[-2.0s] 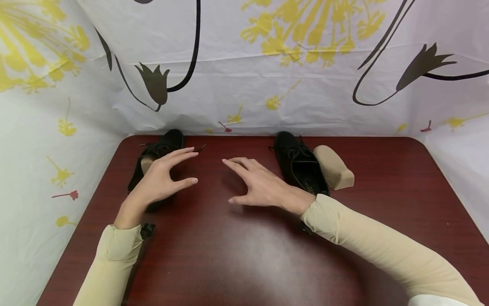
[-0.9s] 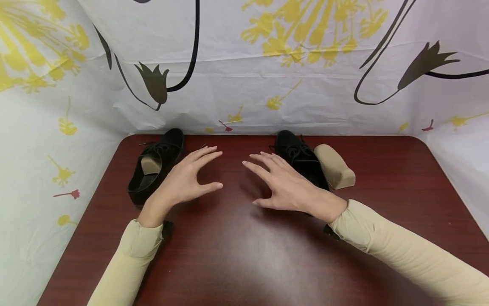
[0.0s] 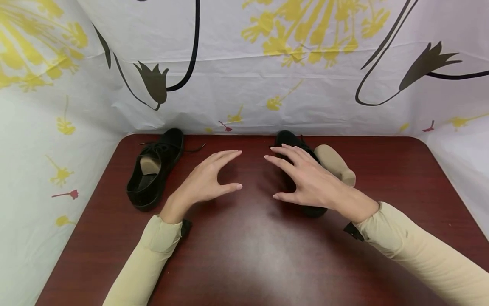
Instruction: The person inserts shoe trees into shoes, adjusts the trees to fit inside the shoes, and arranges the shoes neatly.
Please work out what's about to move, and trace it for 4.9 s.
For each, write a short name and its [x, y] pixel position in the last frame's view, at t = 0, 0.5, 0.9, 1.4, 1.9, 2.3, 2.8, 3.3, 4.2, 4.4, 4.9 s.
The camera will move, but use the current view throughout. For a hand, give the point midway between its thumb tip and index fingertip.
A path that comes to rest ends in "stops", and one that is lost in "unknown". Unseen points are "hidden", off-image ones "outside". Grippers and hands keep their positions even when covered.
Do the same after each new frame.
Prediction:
left hand: [246, 169] [258, 167] [264, 167] [270, 166] [273, 165] [280, 164] [284, 162] [289, 163] [298, 165] [299, 164] [302, 163]
right hand: [274, 177] [287, 172] [296, 170] [306, 166] [320, 165] [328, 165] [336, 167] [343, 169] [346, 177] stops

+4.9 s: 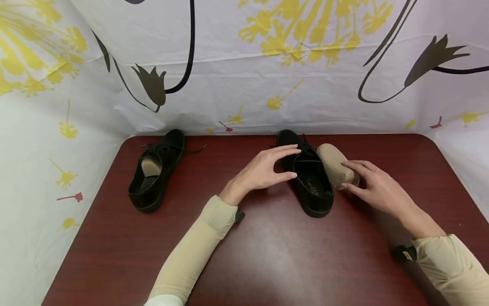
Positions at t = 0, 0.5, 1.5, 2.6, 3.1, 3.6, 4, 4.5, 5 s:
beige foam shoe tree: [337, 166] [336, 166] [345, 167] [350, 174] [353, 176] [353, 184] [348, 189] [342, 193] [337, 194]
right hand: [347, 175] [346, 174] [354, 176] [360, 180] [365, 184] [367, 194] [367, 199] [358, 202] [351, 202]

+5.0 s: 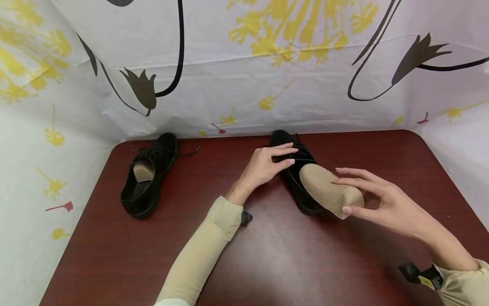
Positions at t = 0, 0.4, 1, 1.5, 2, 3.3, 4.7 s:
beige foam shoe tree: [331, 190] [328, 188] [323, 184] [320, 183] [318, 183] [310, 177] [306, 172]
right hand: [344, 199] [342, 193] [340, 187] [332, 189] [333, 188] [323, 181] [316, 170]

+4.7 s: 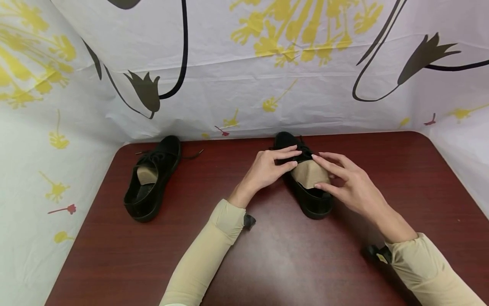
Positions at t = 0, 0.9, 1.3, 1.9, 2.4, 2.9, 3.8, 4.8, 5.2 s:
right hand: [321, 173] [318, 169] [316, 169] [314, 166] [311, 163] [314, 159] [311, 157] [311, 158] [317, 158]

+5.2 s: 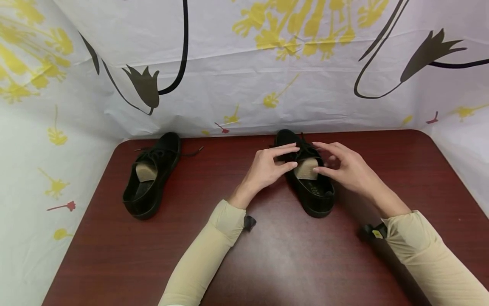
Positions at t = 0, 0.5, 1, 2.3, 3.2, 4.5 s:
black lace-up shoe: [306, 173] [307, 174] [307, 174] [306, 174] [298, 175] [279, 176]
beige foam shoe tree: [306, 169] [307, 169] [307, 169] [308, 169] [299, 170] [278, 171]
left hand: [303, 156] [304, 159] [303, 160] [303, 159] [295, 157] [276, 157]
right hand: [319, 156] [322, 160] [320, 161] [320, 159] [312, 160] [293, 161]

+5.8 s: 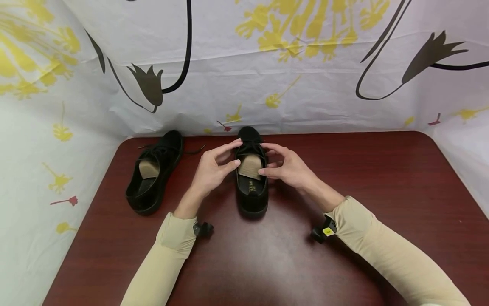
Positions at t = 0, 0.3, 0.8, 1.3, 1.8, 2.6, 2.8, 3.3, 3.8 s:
black lace-up shoe: [251, 172] [244, 172] [231, 173] [222, 172] [211, 172] [199, 174] [196, 175] [189, 173] [183, 175]
beige foam shoe tree: [250, 167] [242, 167] [230, 168] [220, 169] [210, 168] [198, 170] [195, 170] [188, 168] [181, 170]
left hand: [246, 151] [238, 151] [227, 153] [216, 153] [205, 153] [193, 154] [189, 155] [182, 152] [177, 153]
right hand: [264, 158] [256, 158] [243, 160] [233, 160] [223, 159] [211, 160] [207, 161] [201, 160] [195, 162]

